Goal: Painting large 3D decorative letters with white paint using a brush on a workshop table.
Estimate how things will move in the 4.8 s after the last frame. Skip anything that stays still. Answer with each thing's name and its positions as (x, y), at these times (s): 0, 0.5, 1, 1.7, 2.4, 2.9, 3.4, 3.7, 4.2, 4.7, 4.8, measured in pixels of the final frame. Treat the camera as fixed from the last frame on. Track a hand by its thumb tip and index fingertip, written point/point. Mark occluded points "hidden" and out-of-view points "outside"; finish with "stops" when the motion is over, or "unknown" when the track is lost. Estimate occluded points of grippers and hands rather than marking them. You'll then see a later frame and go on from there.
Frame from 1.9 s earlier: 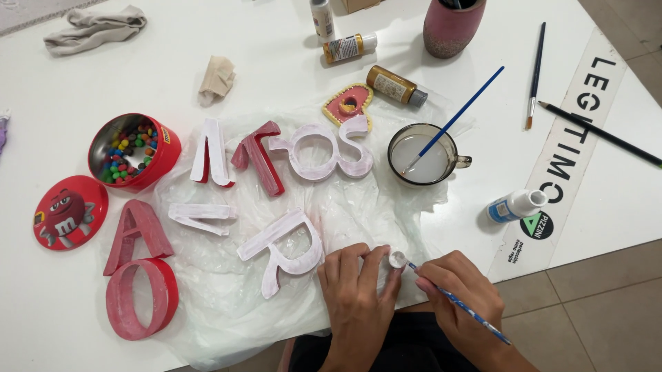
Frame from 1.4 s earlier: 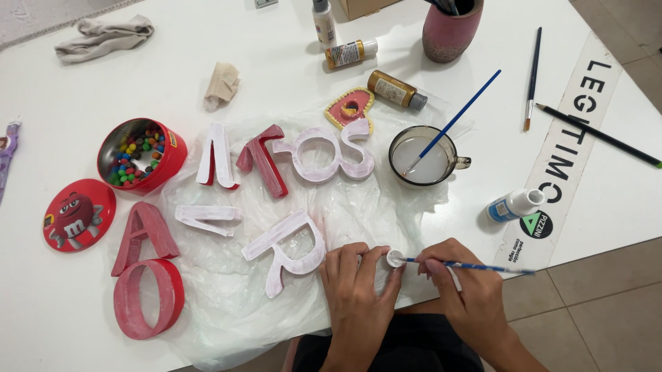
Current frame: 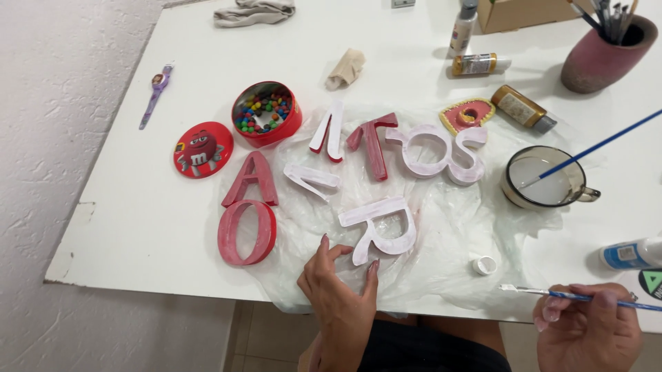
blue paint-flecked paintbrush: (584, 299) (591, 297) (591, 295) (594, 297) (582, 282) (616, 299) (620, 302) (618, 301) (616, 298) (635, 309) (634, 311)
white and red letter R: (379, 227) (355, 225) (302, 192) (369, 209) (363, 208) (363, 208) (363, 208) (348, 206) (272, 247) stops
red and pink letter O: (247, 232) (247, 232) (247, 232) (247, 232) (242, 235) (433, 255) stops
left hand: (373, 263)/(325, 242) (340, 255)/(280, 241) (283, 224)/(217, 206) (346, 227)/(303, 193) (270, 251)/(176, 242) (456, 308)/(403, 237) (337, 225)/(318, 212) (322, 230)/(301, 220) (252, 268)/(222, 256) (451, 283)/(390, 222) (452, 285)/(394, 221)
right hand: (604, 291)/(581, 294) (613, 295)/(593, 296) (604, 290)/(581, 291) (596, 286)/(579, 292) (576, 271)/(568, 289) (612, 286)/(598, 306) (617, 290)/(601, 312) (620, 284)/(611, 310) (610, 287)/(599, 307) (643, 303)/(612, 302) (643, 304)/(612, 303)

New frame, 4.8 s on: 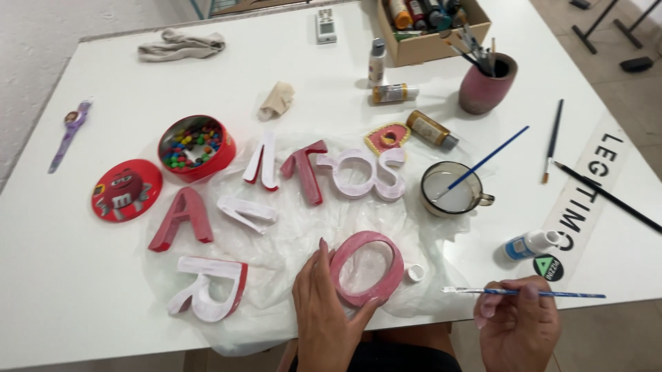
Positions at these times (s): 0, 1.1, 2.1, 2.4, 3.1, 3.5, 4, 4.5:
blue paint-flecked paintbrush: (523, 292) (426, 288) (428, 278) (435, 286) (427, 274) (441, 249) (425, 236) (401, 241)
red and pink letter O: (366, 269) (337, 302) (335, 297) stops
left hand: (383, 295)/(322, 242) (331, 311)/(315, 285) (314, 320)/(297, 297) (315, 321)/(296, 300) (321, 320)/(300, 299) (320, 320)/(300, 299) (324, 317)/(302, 296) (320, 318)/(303, 302)
right hand: (528, 285)/(508, 289) (417, 286)/(401, 290) (396, 284)/(385, 283) (401, 290)/(386, 284) (396, 281)/(384, 280) (404, 266)/(389, 268) (390, 252)/(378, 258) (384, 247)/(379, 260)

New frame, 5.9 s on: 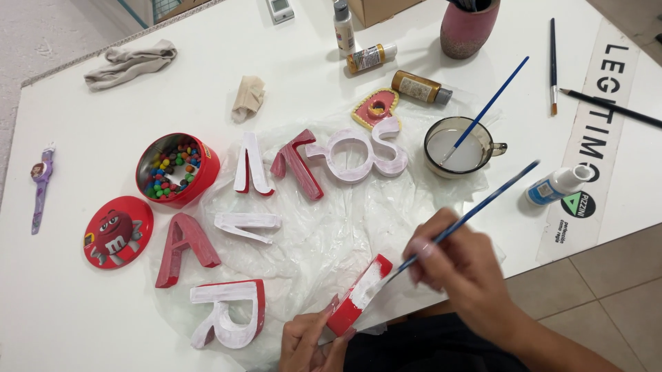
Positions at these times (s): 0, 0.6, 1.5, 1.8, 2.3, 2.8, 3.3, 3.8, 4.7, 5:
blue paint-flecked paintbrush: (453, 227) (450, 238) (437, 205) (432, 235) (427, 229) (420, 303) (401, 301) (390, 282) (397, 314) (413, 288)
left hand: (350, 330)/(332, 307) (352, 326)/(331, 306) (352, 328)/(331, 307) (350, 325)/(329, 306) (352, 326)/(330, 306) (359, 324)/(333, 308) stops
right hand: (419, 242)/(409, 255) (415, 255)/(411, 269) (413, 228)/(404, 245) (398, 252)/(393, 260) (395, 254)/(388, 265) (380, 295)/(382, 302) (369, 293)/(370, 303) (362, 292)/(363, 301) (371, 302)/(374, 314) (376, 302)/(382, 308)

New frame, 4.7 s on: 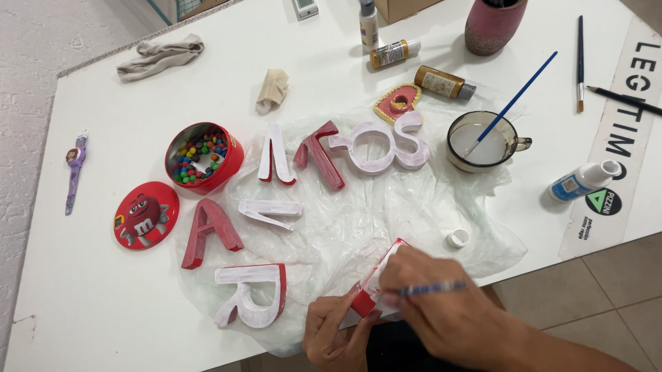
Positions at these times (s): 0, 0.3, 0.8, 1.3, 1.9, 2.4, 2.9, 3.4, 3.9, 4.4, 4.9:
blue paint-flecked paintbrush: (419, 290) (436, 264) (435, 269) (428, 249) (606, 205) (499, 237) (544, 272) (559, 270) (557, 261) (603, 305) (614, 258)
red and pink letter O: (376, 279) (378, 277) (378, 276) (377, 277) (375, 275) (370, 252) (367, 247) stops
small white paint cap: (457, 239) (457, 239) (457, 239) (457, 239) (457, 239) (457, 239) (479, 255) (477, 248) (470, 247) (487, 262) (493, 265)
left hand: (378, 302)/(352, 291) (378, 303)/(353, 291) (378, 301)/(352, 290) (378, 301)/(353, 290) (371, 307)/(351, 286) (355, 262)/(331, 246) (477, 258)/(475, 237) (472, 254)/(475, 234) (478, 252)/(472, 228) (486, 256)/(485, 246) (495, 262)/(497, 256)
right hand: (394, 279)/(396, 290) (400, 276)/(405, 283) (395, 281)/(401, 285) (389, 269)/(398, 275) (525, 204)/(522, 214) (470, 234)/(475, 238) (497, 258)/(493, 257) (501, 258)/(502, 248) (521, 254)/(510, 253) (551, 286)/(538, 270) (565, 258)/(546, 265)

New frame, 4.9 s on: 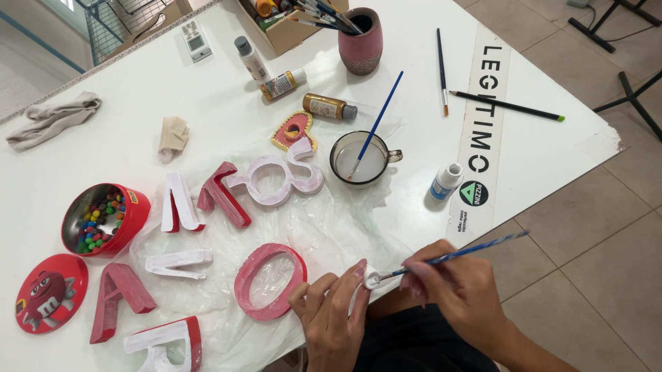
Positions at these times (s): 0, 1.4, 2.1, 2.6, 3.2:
blue paint-flecked paintbrush: (451, 255) (445, 293) (454, 296) (426, 288) (366, 290)
red and pink letter O: (270, 282) (264, 280) (285, 279) (295, 307) (287, 312)
small white paint cap: (371, 278) (351, 253) stops
left hand: (369, 275)/(359, 274) (248, 311)/(227, 309) (257, 310)/(244, 312) (260, 341)/(240, 319) (265, 344)/(241, 337)
right hand: (413, 263)/(405, 271) (424, 297)/(408, 300) (440, 298)/(423, 300) (407, 295)/(392, 293) (352, 293)/(342, 294)

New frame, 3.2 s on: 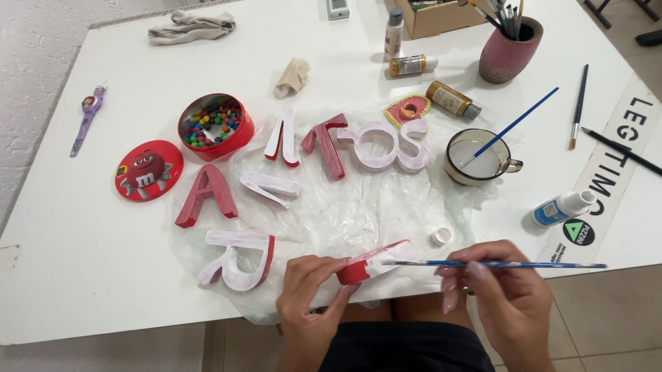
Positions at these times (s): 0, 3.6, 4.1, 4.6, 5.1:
blue paint-flecked paintbrush: (488, 265) hidden hidden (513, 232) (482, 268)
red and pink letter O: (374, 262) hidden hidden (370, 230) (377, 227)

